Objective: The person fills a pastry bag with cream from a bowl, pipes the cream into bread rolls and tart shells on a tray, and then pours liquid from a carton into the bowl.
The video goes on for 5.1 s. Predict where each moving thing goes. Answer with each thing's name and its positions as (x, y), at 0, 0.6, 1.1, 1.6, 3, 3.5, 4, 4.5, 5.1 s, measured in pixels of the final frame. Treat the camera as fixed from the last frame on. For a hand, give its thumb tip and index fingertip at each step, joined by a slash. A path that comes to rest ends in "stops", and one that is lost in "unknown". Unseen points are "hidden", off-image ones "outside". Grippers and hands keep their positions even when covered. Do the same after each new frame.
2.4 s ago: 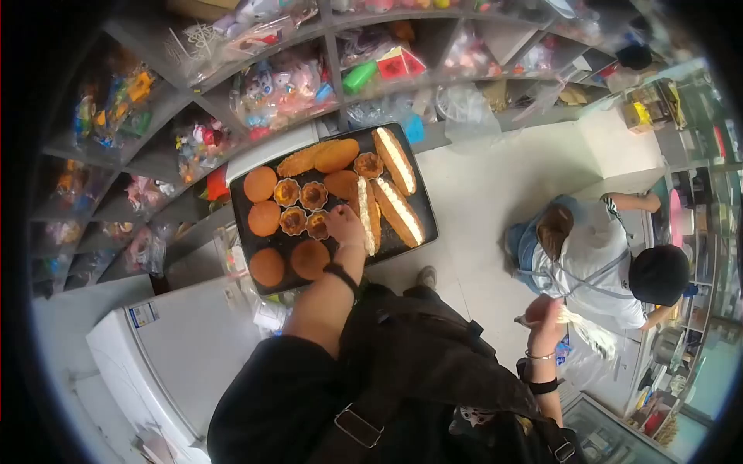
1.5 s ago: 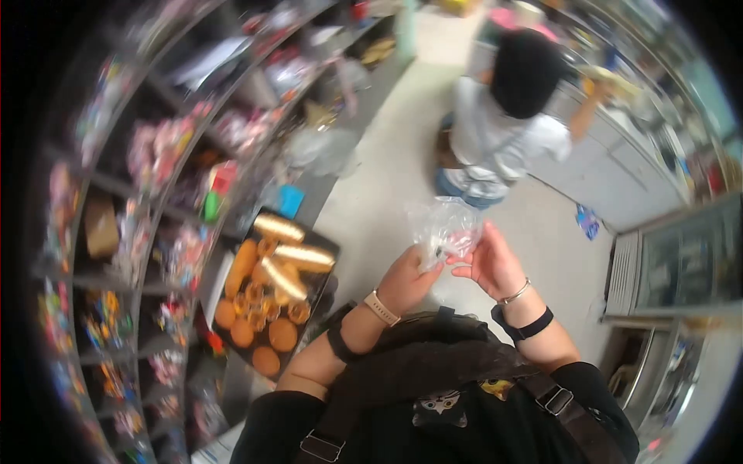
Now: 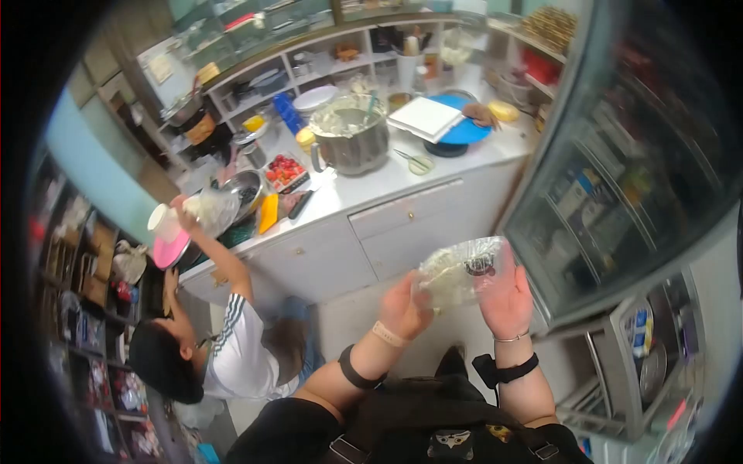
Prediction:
clear plastic pastry bag: (462, 271) (376, 187) (287, 204) (292, 185) (324, 131) (317, 122) (290, 127) (294, 120) (287, 165)
blue-handled spatula: (369, 113) (369, 113) (362, 115) (351, 109) (358, 75) (332, 100) (337, 63) (327, 88) (329, 82)
left hand: (411, 277)/(428, 270) (341, 191)/(359, 164) (244, 163)/(250, 159) (269, 170)/(274, 165) (325, 123)/(306, 114) (347, 122)/(307, 113) (276, 132)/(270, 125) (324, 115)/(272, 121) (265, 160)/(268, 150)
right hand: (524, 264)/(502, 243) (416, 157)/(380, 172) (377, 101)/(370, 91) (363, 92)/(366, 93) (384, 55)/(391, 63) (357, 89)/(356, 86) (377, 40)/(366, 35) (362, 64)/(358, 62) (352, 62)/(351, 62)

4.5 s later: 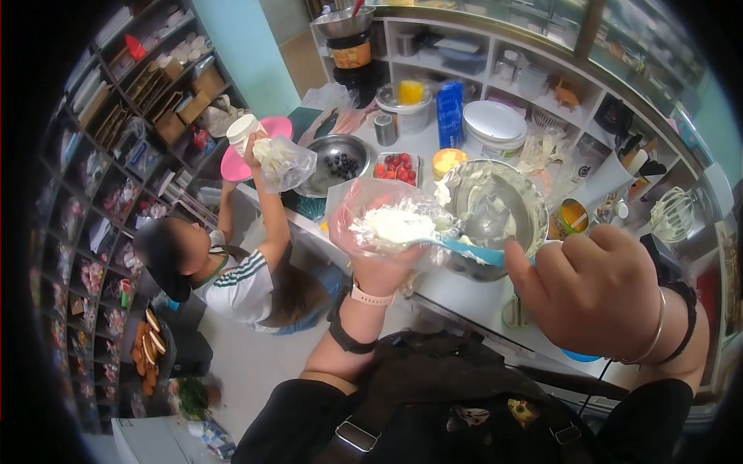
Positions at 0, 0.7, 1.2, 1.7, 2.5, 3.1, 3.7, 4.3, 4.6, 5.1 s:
clear plastic pastry bag: (383, 220) (367, 227) (340, 247) (331, 261) (294, 328) (296, 327) (301, 326) (300, 315) (304, 315) (343, 277)
blue-handled spatula: (453, 245) (500, 173) (494, 158) (494, 170) (521, 228) hidden hidden (487, 217) (491, 217) (492, 214)
left hand: (436, 241)/(350, 198) (340, 204)/(362, 184) (322, 231)/(341, 212) (313, 241)/(330, 228) (344, 263)/(342, 253) (337, 283)/(336, 277) (312, 278)/(313, 258) (304, 283)/(312, 258) (311, 273)/(324, 246) (321, 258)/(343, 232)
right hand: (547, 269)/(544, 258) (557, 171)/(557, 167) (541, 165)/(541, 163) (546, 169)/(545, 165) (564, 218)/(561, 211) (486, 177)/(483, 175) (505, 176)/(508, 173) (501, 202)/(502, 200) (502, 239)/(506, 235) (520, 221)/(521, 233)

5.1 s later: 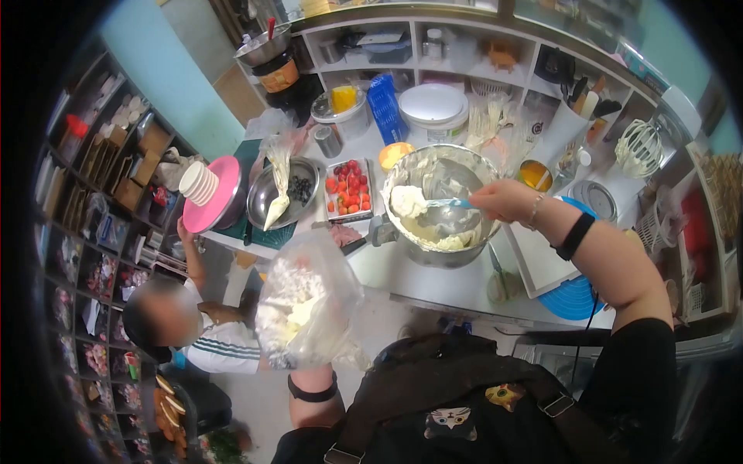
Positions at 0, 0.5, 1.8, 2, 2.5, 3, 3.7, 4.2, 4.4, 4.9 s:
clear plastic pastry bag: (309, 304) (396, 234) (299, 308) (296, 320) (306, 316) (359, 273) (291, 299) (290, 311) (309, 306) (366, 257)
blue-handled spatula: (439, 203) (478, 153) (430, 199) (445, 184) (430, 217) (448, 192) (496, 191) (460, 220) (459, 194) (450, 229)
left hand: (283, 292)/(297, 261) (359, 193)/(393, 173) (254, 289)/(291, 257) (254, 300)/(290, 268) (265, 297)/(302, 265) (312, 243)/(362, 223) (246, 264)/(280, 240) (255, 290)/(287, 266) (271, 279)/(308, 256) (371, 224)/(402, 210)
right hand: (473, 201)/(478, 212) (529, 227)/(520, 192) (450, 180)/(450, 179) (473, 169)/(473, 164) (447, 213)/(458, 216) (511, 242)/(491, 218) (526, 192)/(523, 189) (458, 218)/(467, 224) (487, 202)/(482, 210) (502, 254)/(481, 240)

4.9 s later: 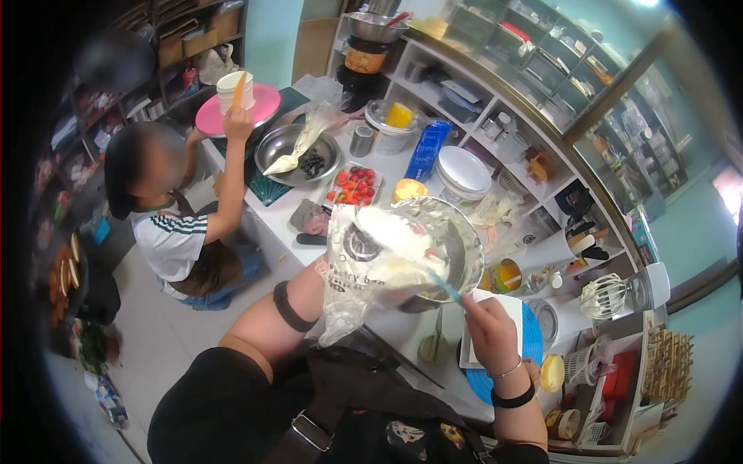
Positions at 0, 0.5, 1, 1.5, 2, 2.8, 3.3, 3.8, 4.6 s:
clear plastic pastry bag: (371, 258) (324, 235) (358, 293) (326, 313) (279, 292) (253, 283) (270, 303) (257, 292) (287, 261)
blue-handled spatula: (432, 276) (487, 268) (402, 211) stops
left hand: (397, 234)/(422, 238) (314, 191)/(352, 190) (340, 245)/(381, 232) (311, 341)/(297, 282) (250, 294)/(253, 297) (222, 263)/(225, 263) (229, 293)/(227, 267) (209, 268)/(211, 231) (294, 264)/(300, 212)
right hand: (475, 316)/(469, 296) (523, 312)/(520, 293) (398, 283)/(369, 271) (397, 257)/(384, 263) (320, 253)/(308, 259) (292, 281)/(289, 289) (316, 284)/(317, 278) (289, 294)/(284, 269) (262, 286)/(262, 245)

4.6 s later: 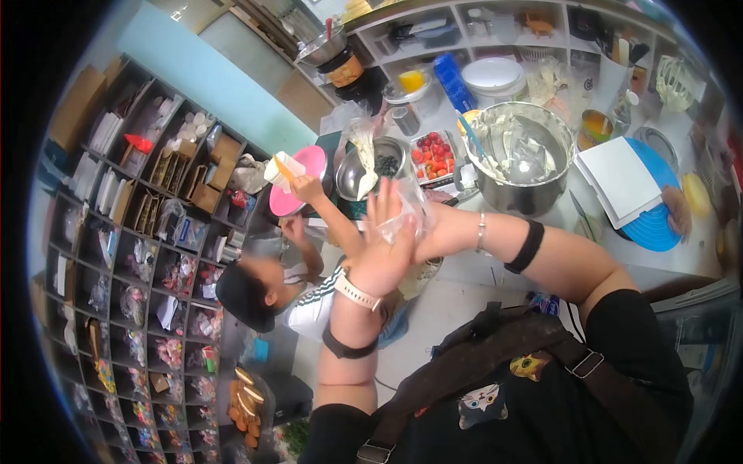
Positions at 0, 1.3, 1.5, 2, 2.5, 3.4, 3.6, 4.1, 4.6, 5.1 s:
clear plastic pastry bag: (409, 226) (520, 95) (520, 101) (513, 101) (489, 127) (323, 352) (300, 430) (259, 463) (201, 401) (197, 387)
left hand: (415, 223)/(392, 187) (497, 20)/(511, 48) (497, 23)/(509, 52) (481, 28)/(496, 62) (443, 63)/(468, 103) (351, 387)/(330, 371) (312, 451)/(299, 433) outside (243, 459)/(246, 458) (230, 424)/(229, 423)
right hand: (403, 257)/(384, 230) (492, 132)/(504, 77) (491, 135)/(505, 84) (486, 137)/(500, 87) (475, 172)/(469, 105) (381, 394)/(357, 366) (333, 445)/(320, 427) outside (207, 414)/(213, 414) (203, 397)/(207, 394)

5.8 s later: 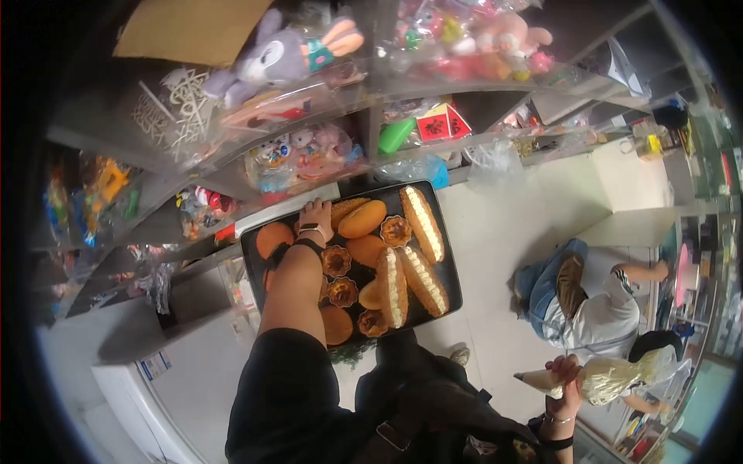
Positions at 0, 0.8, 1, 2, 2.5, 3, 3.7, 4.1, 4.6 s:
clear plastic pastry bag: (604, 378) (522, 300) (554, 325) (405, 317) (394, 318) (462, 275) (584, 390) (512, 407) (601, 383)
long split bread roll: (340, 210) (464, 311) (508, 354) (348, 379) (334, 366) (374, 337) (389, 373) (389, 385) (421, 418)
left hand: (326, 226)/(327, 205) (472, 356)/(431, 315) (513, 389)/(481, 360) (344, 383)/(326, 356) (301, 342)/(296, 309) (358, 369)/(337, 338) (386, 393)/(375, 357) (390, 404)/(383, 366) (412, 442)/(399, 402)
right hand: (572, 382)/(567, 380) (478, 340)/(484, 311) (510, 370)/(506, 339) (367, 375)/(360, 337) (358, 370)/(354, 332) (413, 326)/(402, 298) (557, 393)/(523, 412) (481, 416)/(454, 425) (602, 382)/(555, 399)

